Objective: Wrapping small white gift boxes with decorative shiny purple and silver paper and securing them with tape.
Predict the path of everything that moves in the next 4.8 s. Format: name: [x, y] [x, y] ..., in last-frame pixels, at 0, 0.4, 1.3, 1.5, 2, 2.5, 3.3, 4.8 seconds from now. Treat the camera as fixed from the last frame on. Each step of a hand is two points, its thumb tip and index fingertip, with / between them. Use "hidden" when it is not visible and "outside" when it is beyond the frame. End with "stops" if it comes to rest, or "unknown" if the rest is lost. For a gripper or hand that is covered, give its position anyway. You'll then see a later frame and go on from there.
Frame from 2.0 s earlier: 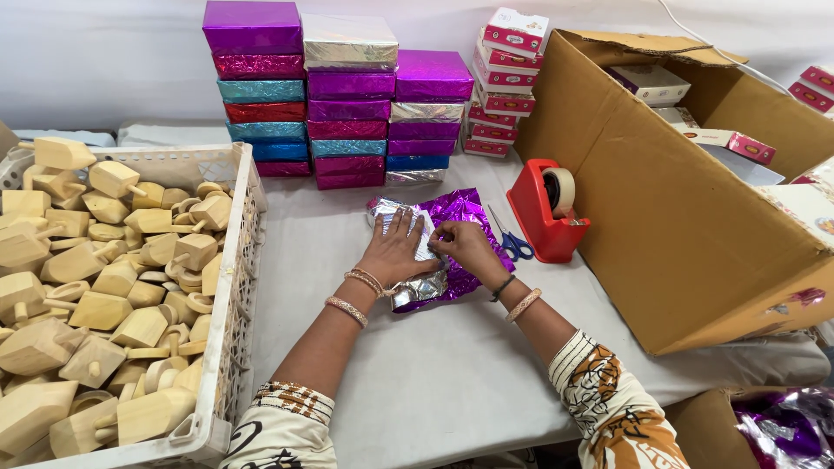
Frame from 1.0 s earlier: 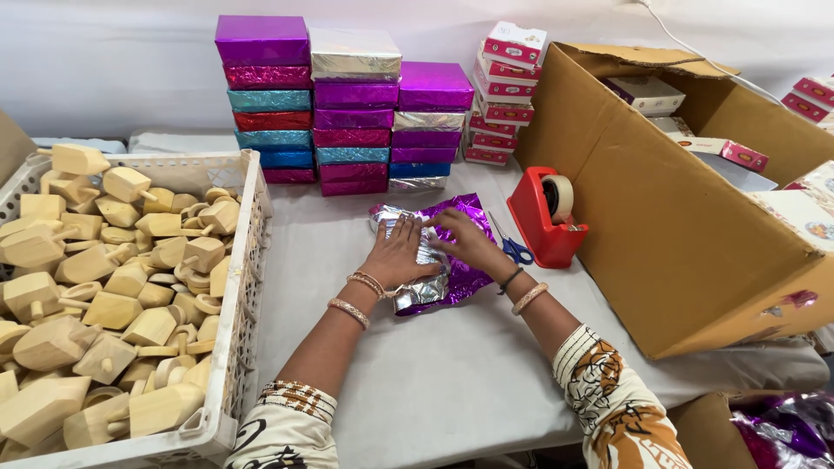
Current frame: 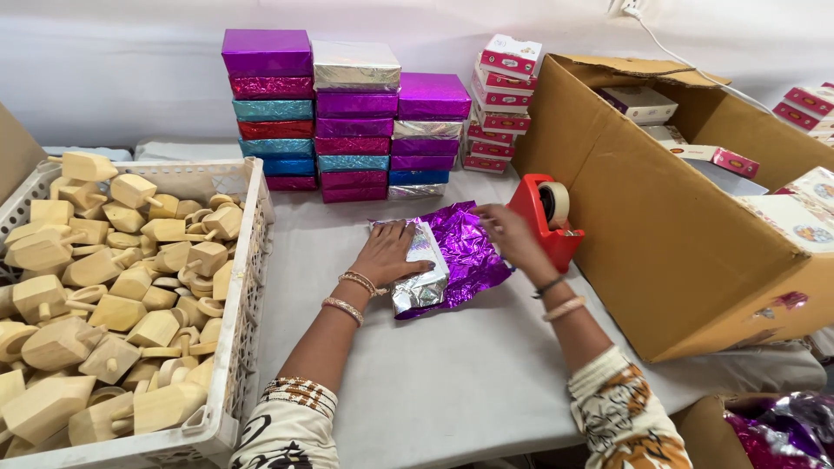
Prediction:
left hand: [431, 269]/[410, 225] [435, 267]/[414, 224] [432, 269]/[411, 226] [432, 270]/[410, 227] [432, 272]/[410, 228] [431, 275]/[407, 229] [432, 275]/[409, 229] [431, 295]/[422, 241]
right hand: [481, 224]/[475, 214] [585, 223]/[587, 227] [578, 237]/[591, 232] [577, 240]/[586, 241] [570, 253]/[571, 254] [452, 241]/[454, 241] [425, 235]/[433, 227] [455, 214]/[457, 196]

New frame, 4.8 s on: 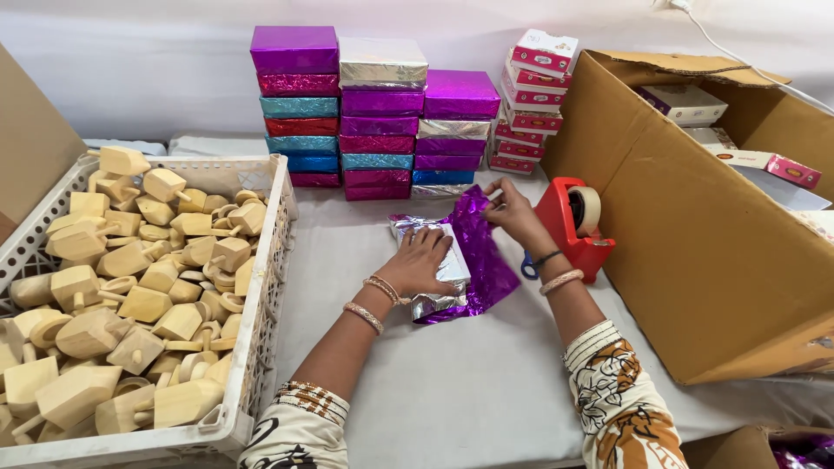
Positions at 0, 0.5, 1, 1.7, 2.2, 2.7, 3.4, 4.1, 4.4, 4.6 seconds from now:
small box in purple and silver foil wrapping: [453, 258] [439, 265] [436, 265] [439, 264] [439, 258] [439, 256] [448, 238] [439, 233] stops
left hand: [454, 294]/[447, 239] [438, 267]/[433, 235] [423, 235]/[417, 217] [419, 244]/[423, 233] [423, 241]/[425, 235] [422, 240]/[424, 234] [420, 239]/[419, 235] [404, 228]/[399, 230] [394, 223]/[392, 200] [399, 241]/[403, 211]
right hand: [482, 213]/[486, 195] [433, 219]/[433, 197] [421, 232]/[422, 212] [439, 233]/[439, 222] [455, 302]/[452, 294] [450, 312]/[447, 303] [446, 278]/[447, 255] [478, 247]/[455, 230] stops

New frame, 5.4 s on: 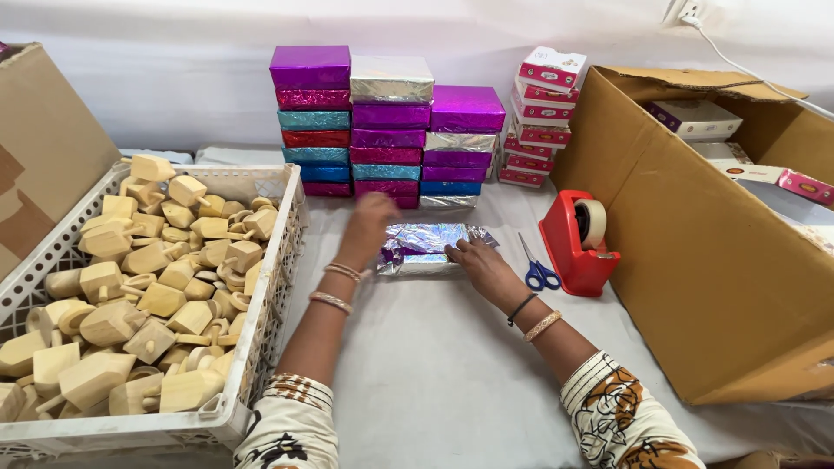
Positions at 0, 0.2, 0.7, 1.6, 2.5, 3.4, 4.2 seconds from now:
left hand: [384, 220]/[394, 219] [420, 249]/[436, 244] [416, 258]/[430, 255] [424, 261]/[438, 250] stops
right hand: [472, 265]/[447, 248] [470, 266]/[446, 249] [469, 267]/[457, 256] [608, 240]/[618, 251] [605, 248]/[612, 245] [568, 282]/[567, 281] [452, 239]/[455, 241]

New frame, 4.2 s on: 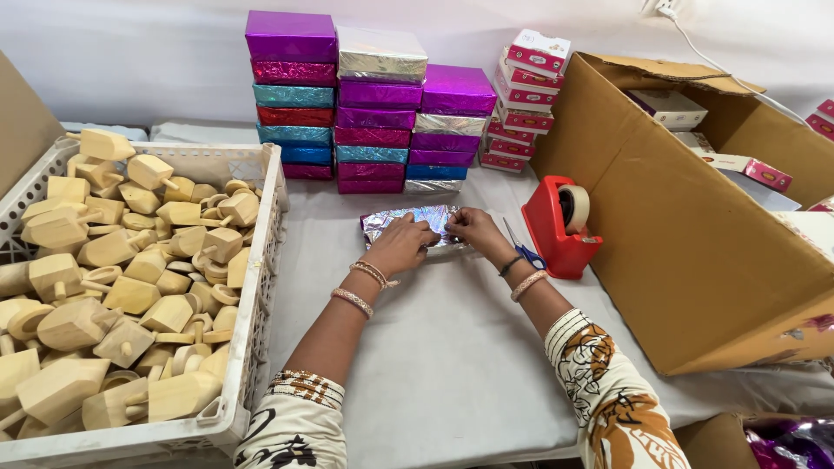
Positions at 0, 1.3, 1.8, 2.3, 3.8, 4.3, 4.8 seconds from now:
left hand: [422, 251]/[434, 242] [399, 251]/[398, 242] stops
right hand: [446, 226]/[449, 227] [457, 223]/[460, 218] [595, 211]/[605, 217] [591, 220]/[595, 224] [468, 242]/[471, 241] [410, 231]/[414, 228] [409, 232]/[415, 214]

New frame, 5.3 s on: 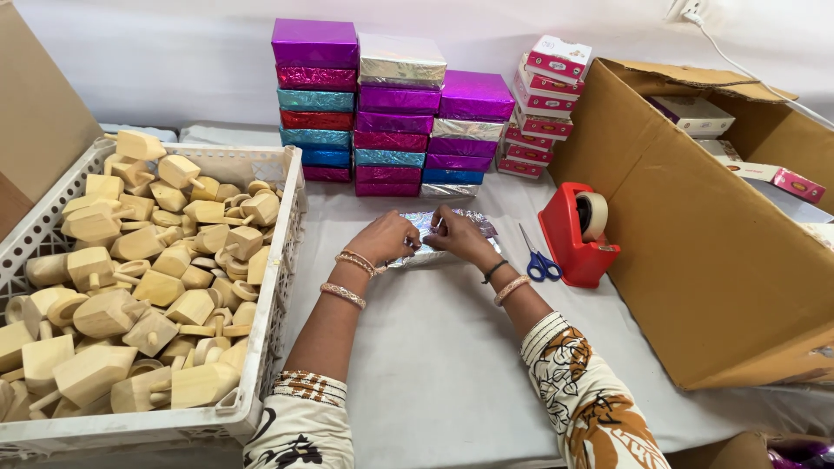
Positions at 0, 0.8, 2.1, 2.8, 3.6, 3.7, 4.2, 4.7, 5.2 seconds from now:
small box in purple and silver foil wrapping: [435, 238] [432, 237] [427, 214] [426, 215] [429, 216] [428, 216] stops
left hand: [410, 252]/[416, 246] [400, 267]/[398, 200] [419, 203]/[381, 161] [418, 197]/[403, 170] [415, 192]/[400, 168] [415, 192]/[400, 168] [415, 191]/[402, 167] [406, 171]/[407, 164] [400, 185]/[397, 183]
right hand: [426, 236]/[436, 223] [429, 227]/[431, 211] [440, 208]/[441, 178] [438, 201]/[441, 181] [457, 189]/[467, 164] [462, 183]/[471, 160] [432, 225]/[432, 204] [425, 223]/[420, 197] [422, 217]/[418, 198]

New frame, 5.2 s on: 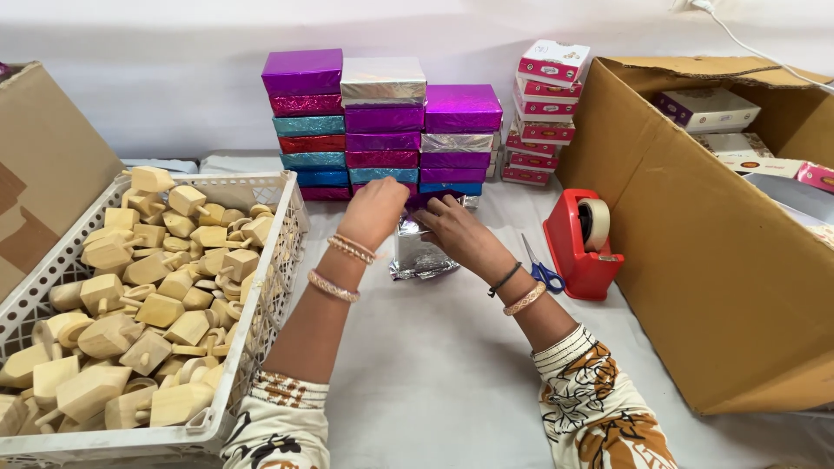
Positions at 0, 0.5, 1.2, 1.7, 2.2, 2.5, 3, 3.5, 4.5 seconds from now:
left hand: [398, 205]/[395, 203] [409, 218]/[380, 198] [406, 219]/[404, 214] [409, 227]/[415, 219] [418, 241]/[421, 229] [399, 240]/[399, 221] [422, 243]/[417, 228] [423, 247]/[415, 227] [434, 246]/[425, 221]
right hand: [419, 237]/[415, 218] [418, 234]/[411, 210] [420, 234]/[415, 213] [422, 233]/[418, 203] [427, 230]/[412, 211] [419, 232]/[410, 211] [423, 229]/[414, 209] [413, 184]/[415, 180] [436, 209]/[444, 203]

